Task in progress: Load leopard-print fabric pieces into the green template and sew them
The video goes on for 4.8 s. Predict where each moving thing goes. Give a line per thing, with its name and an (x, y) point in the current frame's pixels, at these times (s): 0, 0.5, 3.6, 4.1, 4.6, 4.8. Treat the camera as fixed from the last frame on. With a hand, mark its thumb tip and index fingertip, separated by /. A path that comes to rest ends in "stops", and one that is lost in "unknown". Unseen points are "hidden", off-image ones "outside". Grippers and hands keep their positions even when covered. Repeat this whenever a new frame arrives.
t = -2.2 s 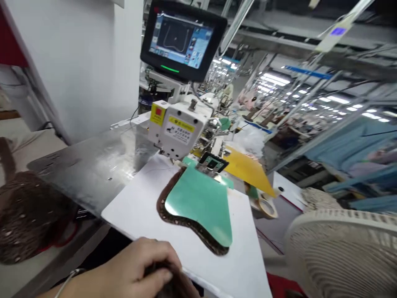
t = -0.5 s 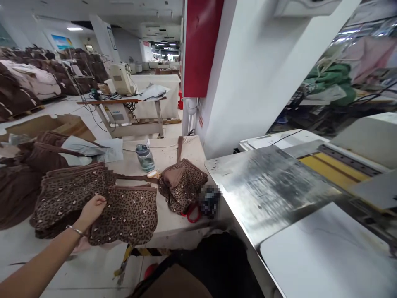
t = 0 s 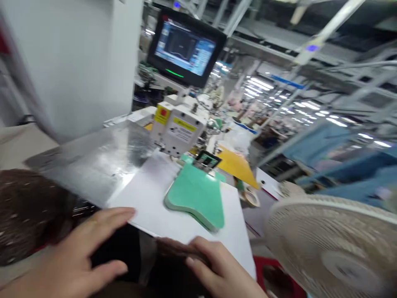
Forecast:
brown leopard-print fabric piece: (177, 267) (187, 251) hidden (188, 201) (190, 215) (191, 216)
right hand: (193, 265)/(193, 274) (238, 278)/(233, 286) unknown

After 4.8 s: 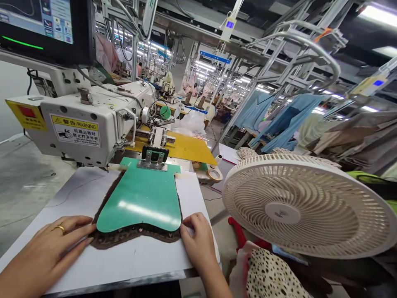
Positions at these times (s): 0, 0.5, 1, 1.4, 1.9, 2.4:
left hand: (86, 239)/(96, 227) (85, 242)/(96, 227) (79, 235)/(86, 220) (71, 238)/(77, 230) (73, 235)/(82, 233) (80, 239)/(88, 225)
right hand: (184, 224)/(184, 227) (183, 226)/(184, 228) (189, 221)/(189, 225) (200, 219)/(198, 227) (201, 245)/(199, 245) (192, 246)/(190, 243)

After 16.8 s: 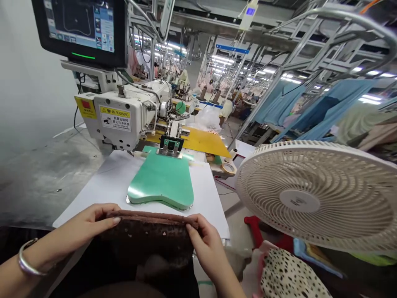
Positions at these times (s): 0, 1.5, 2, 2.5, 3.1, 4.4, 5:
brown leopard-print fabric piece: (146, 247) (179, 212) (193, 198) (166, 196) (131, 195) (159, 202) (159, 202)
left hand: (124, 217)/(120, 227) (143, 164)/(139, 165) unknown
right hand: (188, 222)/(183, 223) (190, 170)/(190, 171) (191, 169)/(192, 169) (191, 167)/(192, 171) (190, 166)/(193, 172) (195, 213)/(192, 209) (194, 213)/(189, 214)

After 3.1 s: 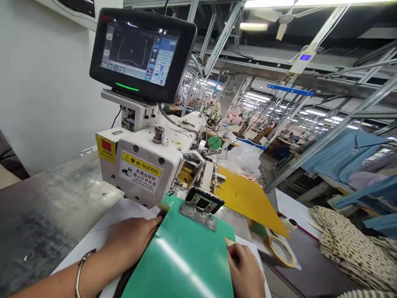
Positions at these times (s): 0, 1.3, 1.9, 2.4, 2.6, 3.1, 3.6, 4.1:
brown leopard-print fabric piece: (126, 280) outside outside outside outside outside outside outside
left hand: (159, 224)/(163, 220) outside outside outside outside outside outside outside
right hand: (225, 246)/(228, 257) outside outside outside outside outside outside outside

